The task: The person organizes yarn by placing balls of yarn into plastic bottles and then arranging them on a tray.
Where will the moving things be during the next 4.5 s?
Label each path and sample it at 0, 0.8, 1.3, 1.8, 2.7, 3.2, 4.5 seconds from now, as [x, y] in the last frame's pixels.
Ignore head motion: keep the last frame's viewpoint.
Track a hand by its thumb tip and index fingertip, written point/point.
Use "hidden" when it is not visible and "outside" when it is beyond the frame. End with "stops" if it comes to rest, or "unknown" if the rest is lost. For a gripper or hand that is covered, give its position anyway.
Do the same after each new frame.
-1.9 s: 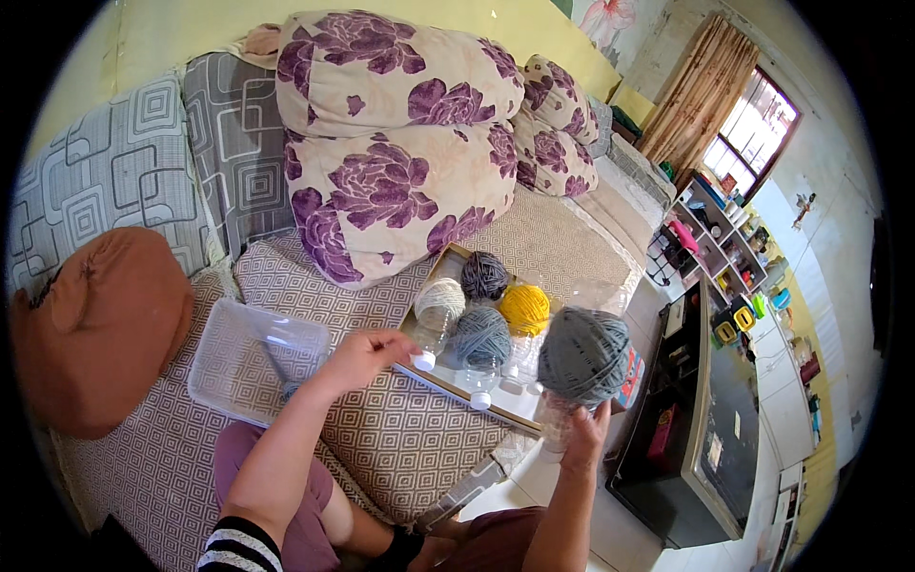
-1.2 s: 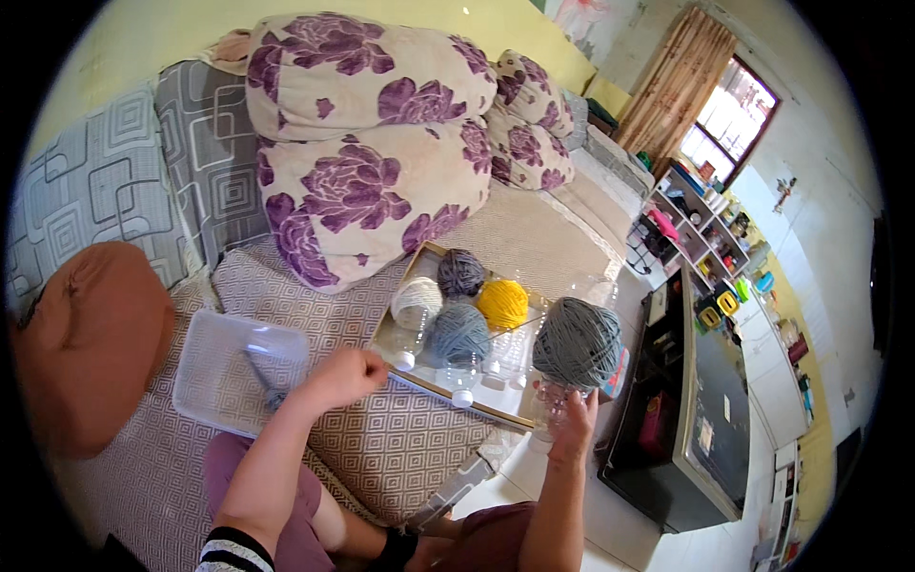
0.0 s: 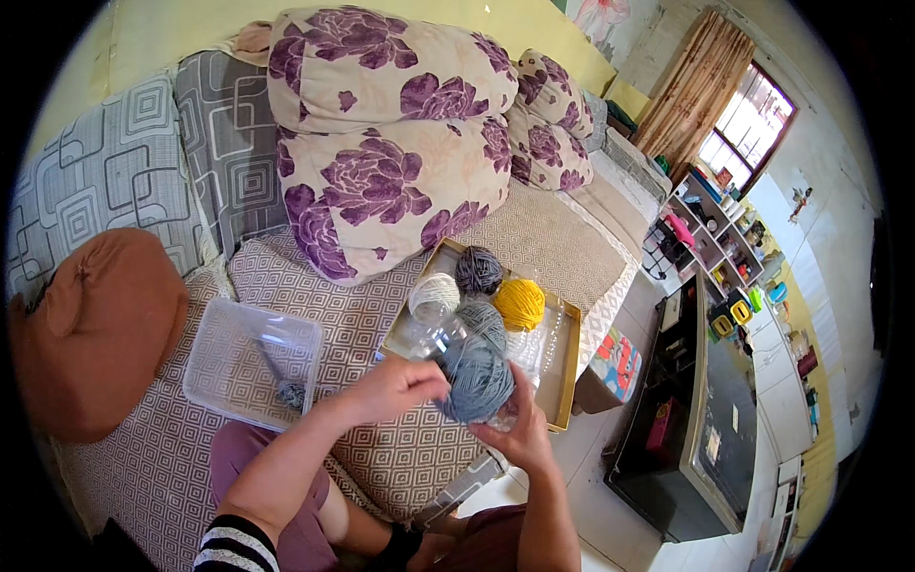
clear plastic bottle wound with grey-blue yarn: [473, 378] [466, 392] [502, 358] [497, 402] [465, 391] [493, 371] [433, 426]
small grey-blue yarn ball: [290, 393] [270, 404] [253, 391] [285, 407] [282, 407] [284, 411] [278, 382]
left hand: [444, 391]/[443, 391] [453, 394]/[440, 397] [457, 408]/[444, 413] [426, 354]/[419, 371] [411, 374]/[422, 313] [453, 413]/[455, 409] [429, 368]/[415, 376]
right hand: [473, 428]/[515, 365] [474, 437]/[506, 373] [493, 421]/[531, 360] [517, 463]/[514, 384] [477, 451]/[507, 369] [492, 430]/[524, 362] [467, 471]/[475, 394]

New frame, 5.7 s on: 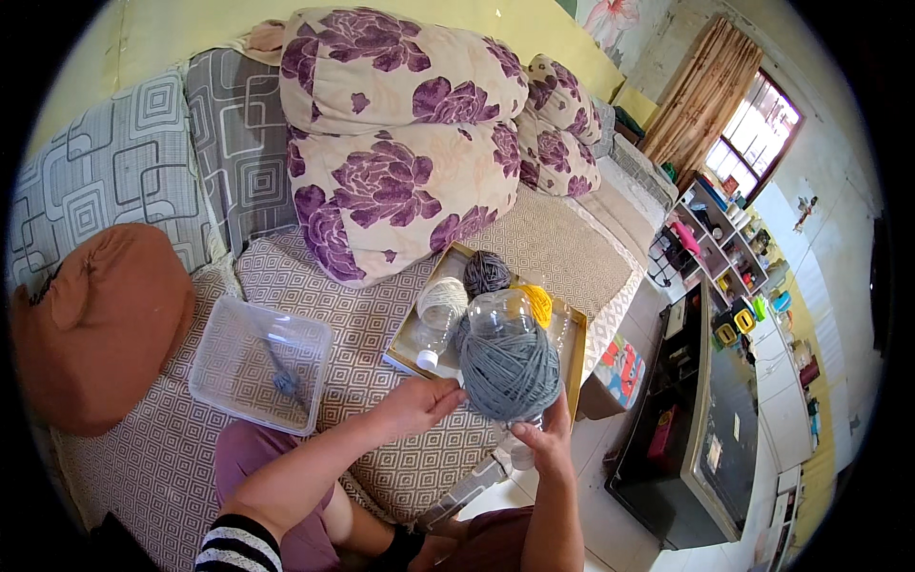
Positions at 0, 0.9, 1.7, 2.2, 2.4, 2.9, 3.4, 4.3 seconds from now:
clear plastic bottle wound with grey-blue yarn: [510, 370] [514, 365] [491, 385] [488, 385] [488, 383] [475, 395] [485, 376] [435, 432]
small grey-blue yarn ball: [286, 382] [301, 388] [300, 394] [298, 399] [296, 402] stops
left hand: [463, 396]/[453, 401] [473, 421]/[461, 422] [449, 383]/[455, 384] [350, 292]/[350, 314] [386, 327]/[380, 312] [446, 436]/[450, 347] [449, 374]/[452, 356] [428, 364]/[420, 369]
right hand: [510, 432]/[539, 369] [505, 425]/[542, 366] [511, 445]/[518, 375] [494, 441]/[526, 372] [495, 440]/[524, 369] [503, 437]/[501, 387] [487, 434]/[522, 371] [474, 479]/[477, 402]

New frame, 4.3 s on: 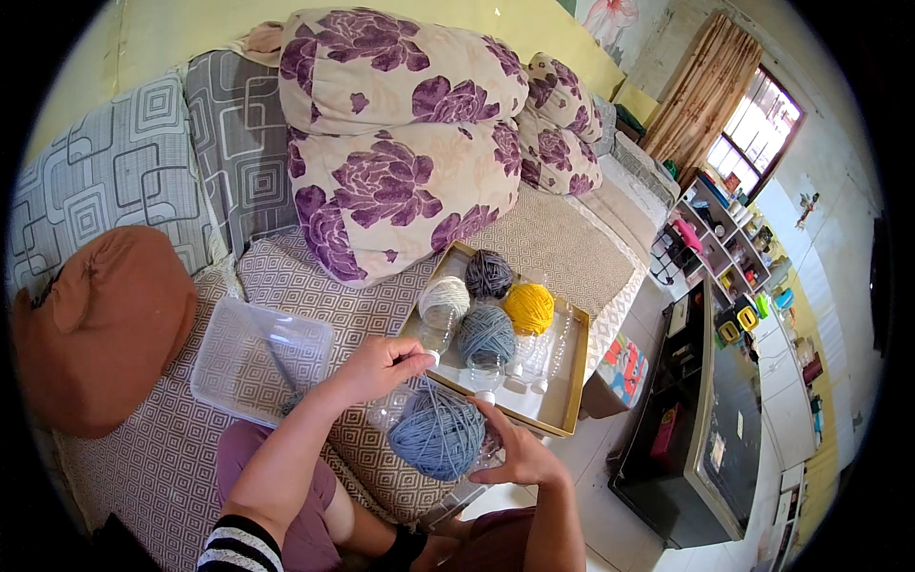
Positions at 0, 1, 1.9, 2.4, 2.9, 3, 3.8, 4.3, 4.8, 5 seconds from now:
clear plastic bottle wound with grey-blue yarn: [437, 432] [448, 438] [446, 443] [488, 375] [482, 418] [511, 389] [497, 389] [451, 419] [508, 368] [483, 385]
small grey-blue yarn ball: [290, 408] hidden hidden [443, 451] [416, 468] [411, 449] [388, 441] [413, 449] [440, 456] [391, 438]
left hand: [430, 364]/[422, 369] [441, 368]/[425, 379] [434, 357]/[421, 371] [470, 414]/[457, 420] [449, 366]/[450, 374] [467, 394]/[465, 398] [449, 377]/[444, 388] [441, 363]/[428, 379] [472, 417]/[472, 415] [461, 401]/[446, 408]
right hand: [476, 478]/[479, 401] [488, 483]/[485, 407] [490, 485]/[485, 404] [491, 435]/[530, 371] [511, 475]/[511, 391] [519, 453]/[533, 376] [511, 453]/[530, 375] [482, 467]/[497, 392] [505, 432]/[546, 364] [490, 441]/[527, 373]

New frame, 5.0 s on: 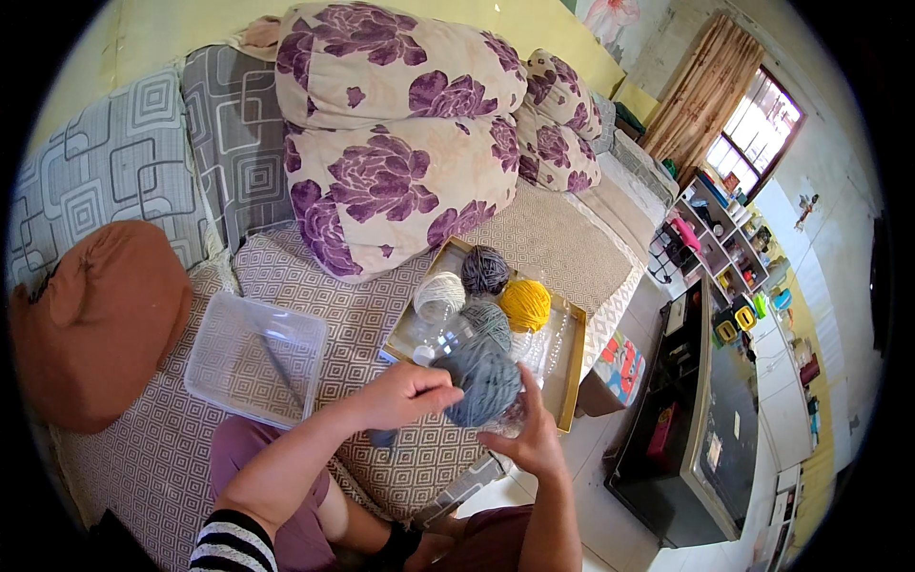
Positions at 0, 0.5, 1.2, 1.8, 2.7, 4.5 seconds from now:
clear plastic bottle wound with grey-blue yarn: [476, 382] [476, 407] [458, 425] [462, 394] [449, 393] [476, 412]
small grey-blue yarn ball: [382, 435] hidden hidden [407, 422] [383, 420] [382, 425]
left hand: [453, 397]/[438, 404] [443, 366]/[443, 375] [423, 344]/[422, 358] [452, 401]/[441, 404] [418, 345]/[434, 346] [441, 380]/[448, 365]
right hand: [482, 438]/[521, 369] [501, 465]/[508, 379] [494, 477]/[494, 391] [475, 447]/[504, 377] [462, 449]/[492, 364] [500, 460]/[498, 386]

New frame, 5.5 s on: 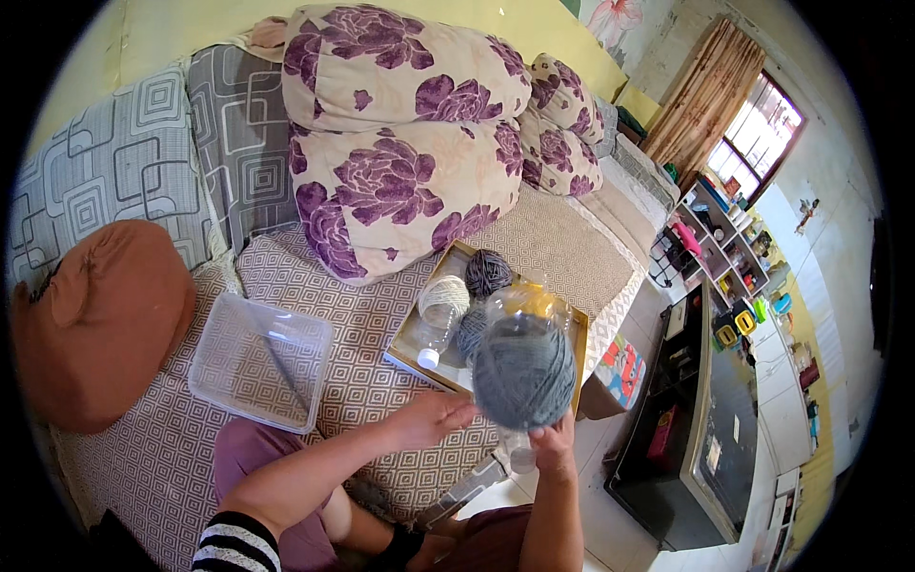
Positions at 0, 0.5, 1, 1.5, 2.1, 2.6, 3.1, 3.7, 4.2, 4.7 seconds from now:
clear plastic bottle wound with grey-blue yarn: [523, 372] [453, 439] [495, 372] [483, 418] [451, 428] [505, 367] [491, 404] [451, 438] [480, 403] [485, 390]
left hand: [473, 414]/[472, 414] [428, 350]/[424, 368] [476, 425]/[468, 433] [448, 366]/[451, 368] [432, 352]/[428, 373] [469, 418]/[464, 420] [441, 357]/[438, 372] [433, 356]/[429, 367] [413, 356]/[401, 360] [402, 361]/[414, 311]
right hand: [522, 434]/[536, 373] [491, 479]/[487, 402] [497, 424]/[536, 365] [513, 467]/[509, 387] [482, 470]/[489, 394] [500, 423]/[538, 363] [507, 456]/[519, 379] [488, 479]/[484, 401] [500, 455]/[521, 376] [494, 443]/[527, 368]

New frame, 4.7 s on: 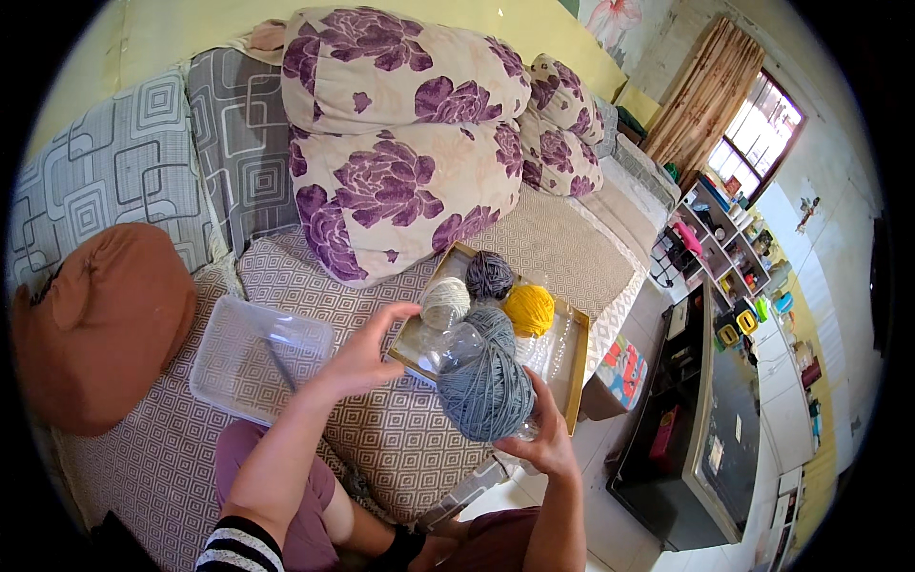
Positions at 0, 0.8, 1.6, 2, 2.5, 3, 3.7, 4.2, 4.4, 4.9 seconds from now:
clear plastic bottle wound with grey-blue yarn: [486, 392] [516, 374] [508, 365] [456, 415] [472, 396] [481, 393] [447, 420] [506, 359] [450, 409] [519, 365]
left hand: [403, 364]/[414, 313] [462, 401]/[466, 408] [470, 440]/[462, 449] [447, 388]/[439, 389] [379, 321]/[377, 333] [437, 400]/[457, 365] [434, 362]/[431, 373] [476, 425]/[466, 430] [443, 379]/[436, 389] [468, 413]/[466, 410]
right hand: [495, 445]/[528, 370] [533, 430]/[536, 375] [505, 416]/[548, 361] [478, 456]/[496, 388] [486, 448]/[509, 377] [507, 443]/[505, 383] [473, 462]/[489, 391] [501, 416]/[543, 358] [473, 453]/[495, 381] [516, 429]/[540, 367]

